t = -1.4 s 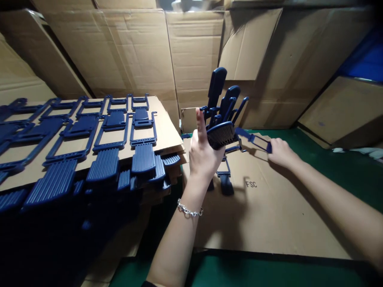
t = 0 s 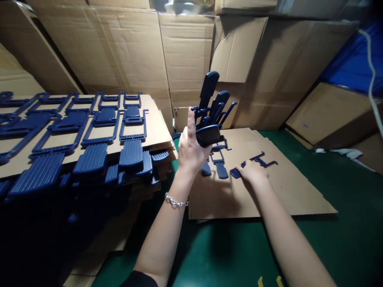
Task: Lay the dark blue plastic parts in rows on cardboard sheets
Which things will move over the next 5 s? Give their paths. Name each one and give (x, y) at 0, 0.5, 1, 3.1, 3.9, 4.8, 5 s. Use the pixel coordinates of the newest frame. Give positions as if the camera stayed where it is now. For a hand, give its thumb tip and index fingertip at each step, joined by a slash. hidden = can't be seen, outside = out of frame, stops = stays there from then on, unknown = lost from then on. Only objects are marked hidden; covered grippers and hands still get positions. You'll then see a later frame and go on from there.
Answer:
bunch of dark blue plastic parts: (211, 116) (214, 121) (219, 157) (287, 211) (300, 216) (276, 202) (247, 175)
dark blue plastic frame with paddle: (205, 162) (205, 162) (205, 162) (205, 162) (202, 154) stops
dark blue plastic frame with paddle: (253, 165) (232, 161) hidden (230, 152) (230, 152) (230, 152) hidden
dark blue plastic frame with paddle: hidden hidden (239, 157) (248, 156) (248, 156) (245, 154) hidden
left hand: (207, 140)/(195, 112) (214, 143)/(201, 123) (231, 155)/(221, 136) (293, 192)/(301, 196) (313, 209)/(314, 189) (283, 178)/(280, 166) (251, 155)/(244, 145)
right hand: (238, 164)/(247, 166) (230, 152)/(232, 153) (230, 143)/(227, 145) (217, 164)/(211, 153) (200, 170)/(200, 164) (230, 151)/(235, 145) unknown

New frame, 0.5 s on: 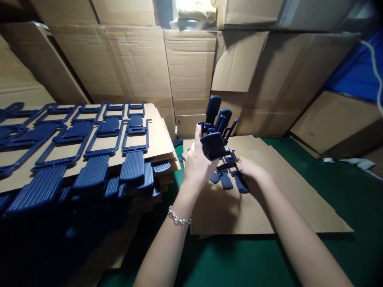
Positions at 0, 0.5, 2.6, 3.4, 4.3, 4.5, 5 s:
bunch of dark blue plastic parts: (217, 132) (222, 168) (299, 234) (313, 240) (285, 221) (252, 189) (231, 175)
dark blue plastic frame with paddle: (212, 171) (212, 171) (212, 171) (205, 167) stops
dark blue plastic frame with paddle: (223, 171) hidden (220, 165) (218, 165) (218, 165) (218, 165) hidden
dark blue plastic frame with paddle: hidden (243, 170) (253, 169) (253, 169) (249, 164) hidden hidden
left hand: (217, 154)/(204, 133) (235, 167)/(225, 146) (304, 212)/(312, 217) (328, 235)/(327, 208) (292, 196)/(288, 181) (256, 168)/(248, 156) (234, 159)/(224, 152)
right hand: (233, 161)/(235, 161) (233, 154)/(231, 155) (220, 173)/(214, 162) (202, 180)/(202, 173) (233, 160)/(239, 154) unknown

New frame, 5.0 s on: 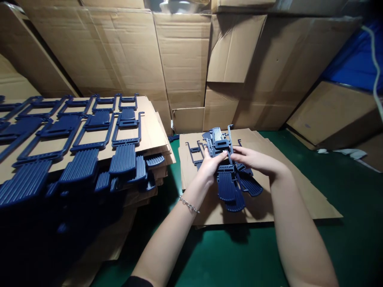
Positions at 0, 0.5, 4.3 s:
bunch of dark blue plastic parts: (226, 167) (224, 156) (213, 155)
left hand: (228, 151)/(219, 145) (225, 150)/(225, 150) (215, 151)/(206, 157)

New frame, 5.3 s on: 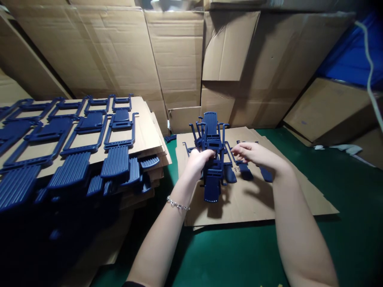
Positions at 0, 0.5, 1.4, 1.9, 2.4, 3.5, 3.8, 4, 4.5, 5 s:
bunch of dark blue plastic parts: (211, 156) (220, 158) (210, 153) (218, 156) (221, 154) (196, 135) (209, 152) (208, 161) (218, 155) (197, 124)
dark blue plastic frame with paddle: hidden (240, 155) (277, 160) (277, 163) stops
dark blue plastic frame with paddle: hidden hidden hidden hidden (236, 153) (203, 197) (194, 202) (190, 200) stops
dark blue plastic frame with paddle: hidden hidden hidden hidden hidden hidden hidden hidden (247, 180) (236, 204)
left hand: (215, 152)/(211, 155) (225, 148)/(223, 155) (209, 142)/(211, 143) (216, 147)/(218, 149) (226, 156)/(230, 159) (198, 141)/(199, 151) (212, 148)/(212, 156) (216, 150)/(214, 158) (227, 151)/(227, 155) (203, 138)/(204, 141)
right hand: (230, 151)/(231, 156) (240, 140)/(240, 149) (271, 163)/(274, 155) (229, 147)/(228, 136) (235, 140)/(237, 141) (210, 209)/(198, 206) (204, 210)/(192, 208) (222, 199)/(217, 191) (233, 194)/(241, 176) (232, 211)/(230, 210)

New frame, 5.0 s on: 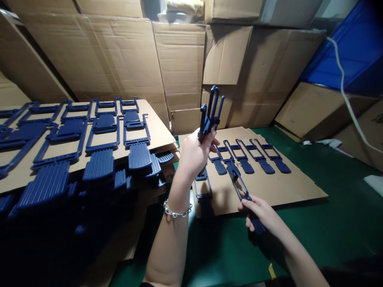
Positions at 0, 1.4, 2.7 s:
bunch of dark blue plastic parts: (210, 120) (229, 156) (221, 155)
dark blue plastic frame with paddle: (243, 194) (226, 196) (226, 196)
dark blue plastic frame with paddle: hidden (250, 162) (243, 189)
left hand: (217, 131)/(215, 135) (235, 147)/(239, 154) (226, 148)/(225, 154)
right hand: (240, 199)/(237, 201) (245, 182)/(255, 167) (249, 201)/(248, 192)

